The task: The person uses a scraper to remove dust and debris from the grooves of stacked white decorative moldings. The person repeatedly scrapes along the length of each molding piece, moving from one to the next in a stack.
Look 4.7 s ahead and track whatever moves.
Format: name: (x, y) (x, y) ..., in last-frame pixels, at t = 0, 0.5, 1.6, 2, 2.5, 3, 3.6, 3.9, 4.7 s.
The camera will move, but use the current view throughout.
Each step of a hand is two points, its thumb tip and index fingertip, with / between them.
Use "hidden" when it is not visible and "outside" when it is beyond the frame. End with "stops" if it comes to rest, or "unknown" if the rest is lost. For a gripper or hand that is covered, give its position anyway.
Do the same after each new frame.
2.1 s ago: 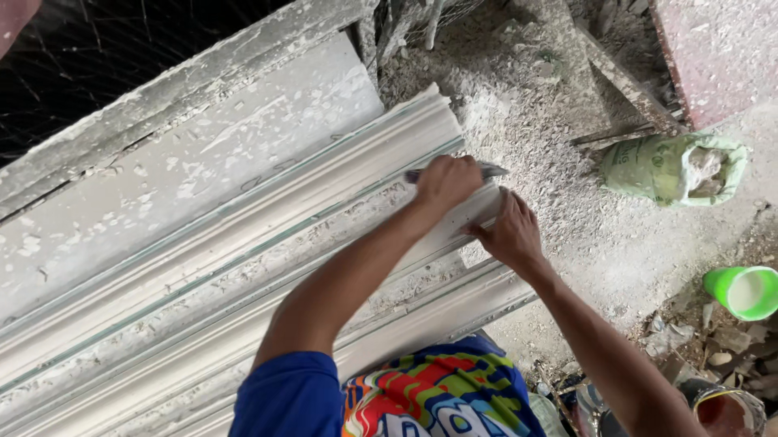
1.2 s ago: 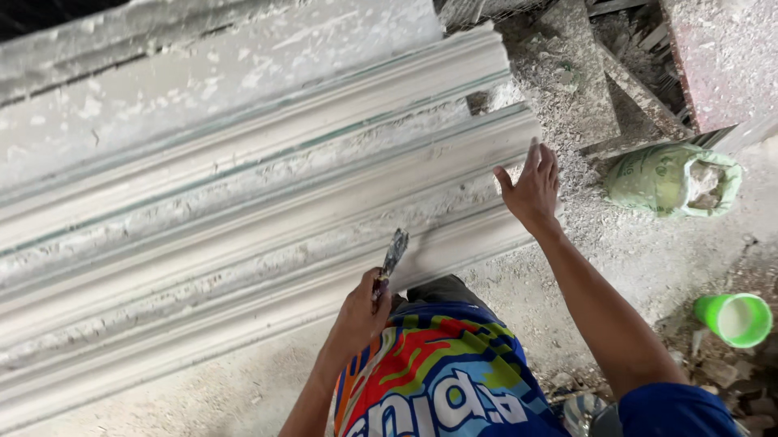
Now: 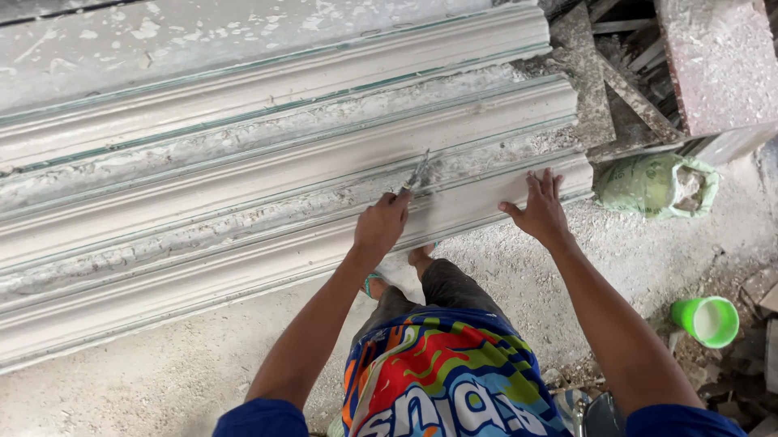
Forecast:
metal scraper with dark handle: (412, 181) (379, 185) (566, 141) (595, 132) (378, 190) (293, 216) (270, 220) stops
left hand: (404, 209)/(408, 196) (365, 217)/(373, 202) (563, 163)/(566, 159) (584, 159)/(596, 148) (419, 194)/(384, 196) (327, 215)/(305, 224) (307, 220)/(283, 227) (306, 220)/(276, 228) (301, 224)/(281, 229)
right hand: (498, 208)/(529, 174) (497, 207)/(529, 172) (607, 136)/(594, 140) (595, 118)/(589, 121) (458, 150)/(445, 124) (408, 172)/(387, 140) (271, 205)/(240, 184) (256, 207)/(224, 187) (255, 200)/(233, 186)

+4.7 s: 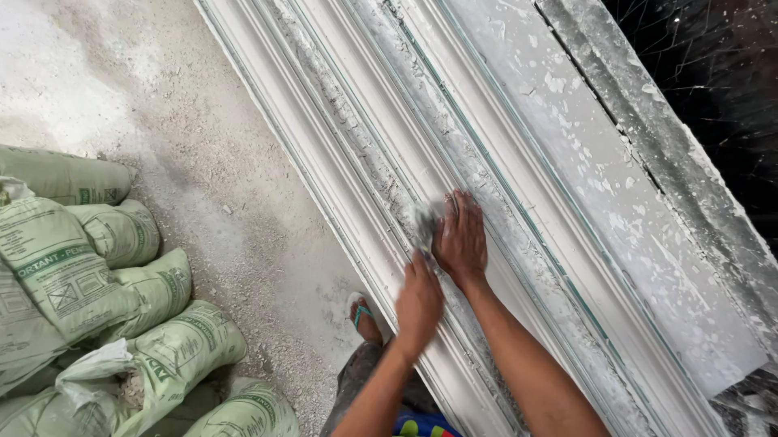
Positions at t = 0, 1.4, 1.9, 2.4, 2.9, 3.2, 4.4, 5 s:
metal scraper with dark handle: (422, 237) (313, 62) outside outside outside outside outside outside
left hand: (432, 273)/(418, 251) (322, 88)/(310, 79) (278, 16)/(267, 11) outside outside outside outside outside
right hand: (441, 220)/(447, 196) (355, 93)/(360, 58) (313, 37)/(320, 6) outside outside outside outside outside

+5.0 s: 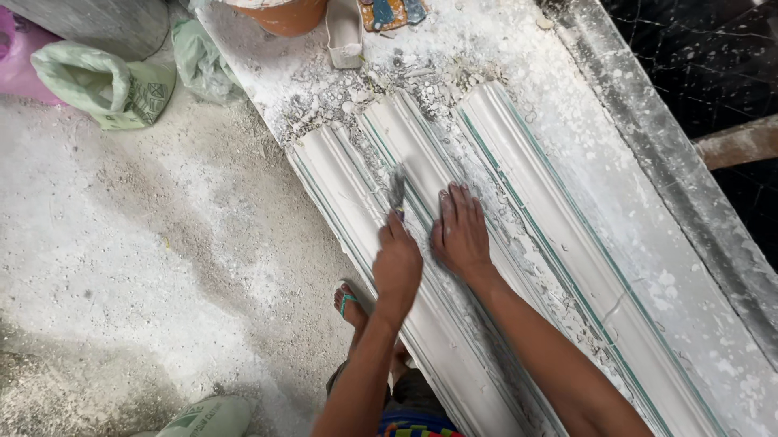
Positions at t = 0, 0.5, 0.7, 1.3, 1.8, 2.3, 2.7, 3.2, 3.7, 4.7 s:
metal scraper with dark handle: (397, 198) (376, 164) (354, 124) (393, 224) (453, 298) (359, 146) (414, 218) (411, 237) (511, 385) outside
left hand: (408, 233)/(389, 213) (385, 203)/(369, 184) (361, 165)/(349, 145) (392, 254)/(396, 240) (437, 298)/(439, 291) (332, 143)/(343, 141) (399, 238)/(406, 248) (389, 212)/(406, 219) (504, 355)/(513, 368) outside
right hand: (438, 221)/(442, 192) (429, 217)/(435, 186) (431, 218)/(436, 188) (401, 268)/(402, 241) (464, 317)/(461, 296) (364, 162)/(363, 146) (361, 269)/(410, 233) (484, 423)/outside (477, 427)/outside outside

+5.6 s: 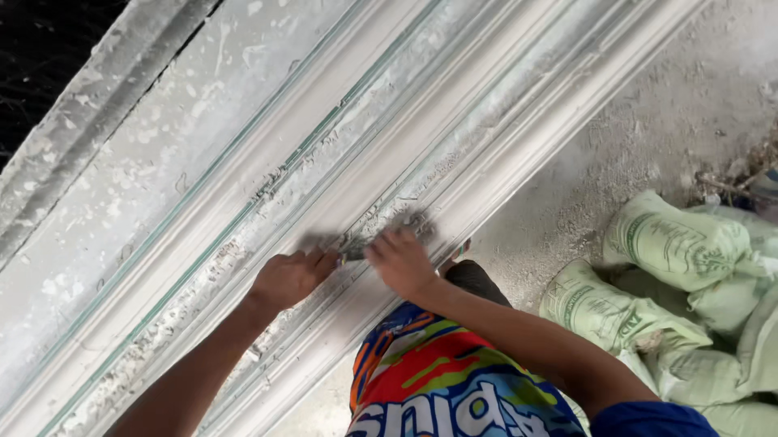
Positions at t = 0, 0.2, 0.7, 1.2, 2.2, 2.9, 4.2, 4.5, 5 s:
metal scraper with dark handle: (349, 252) (331, 272) (434, 176) (580, 31) outside outside (742, 22) (704, 50) (712, 47)
left hand: (329, 271)/(331, 254) (312, 289)/(313, 276) (409, 191)/(414, 182) (562, 40)/(562, 41) outside outside (746, 59)/(740, 35) (710, 83)/(710, 68) (724, 80)/(716, 66)
right hand: (369, 254)/(372, 251) (345, 266)/(352, 274) (456, 181)/(460, 179) (604, 33)/(603, 34) outside outside outside outside outside

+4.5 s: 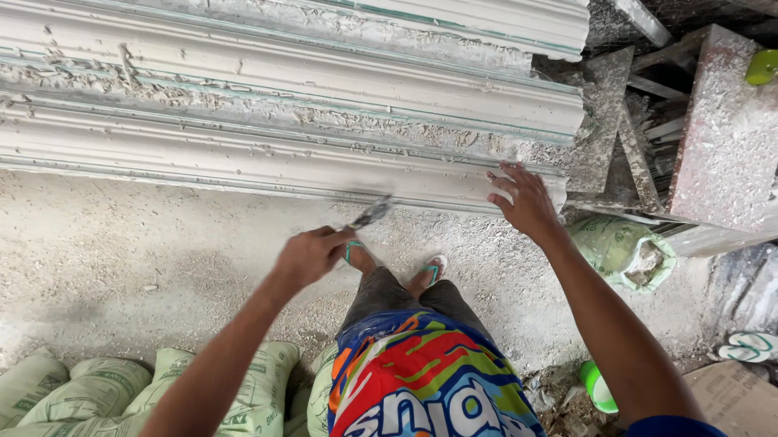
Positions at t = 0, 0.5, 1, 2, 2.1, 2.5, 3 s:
metal scraper with dark handle: (362, 220) (388, 232) (457, 236) (473, 263) (448, 259) (424, 241) (370, 226)
left hand: (342, 244)/(355, 236) (370, 261)/(380, 249) (443, 264)/(450, 250) (476, 285)/(469, 261) (462, 283)/(445, 265) (460, 256)/(434, 243) (401, 243)/(374, 231)
right hand: (486, 197)/(491, 184) (502, 189)/(491, 183) (520, 188)/(492, 181) (505, 190)/(491, 178) (503, 195)/(507, 189) (439, 213)/(422, 193) (429, 214)/(412, 190)

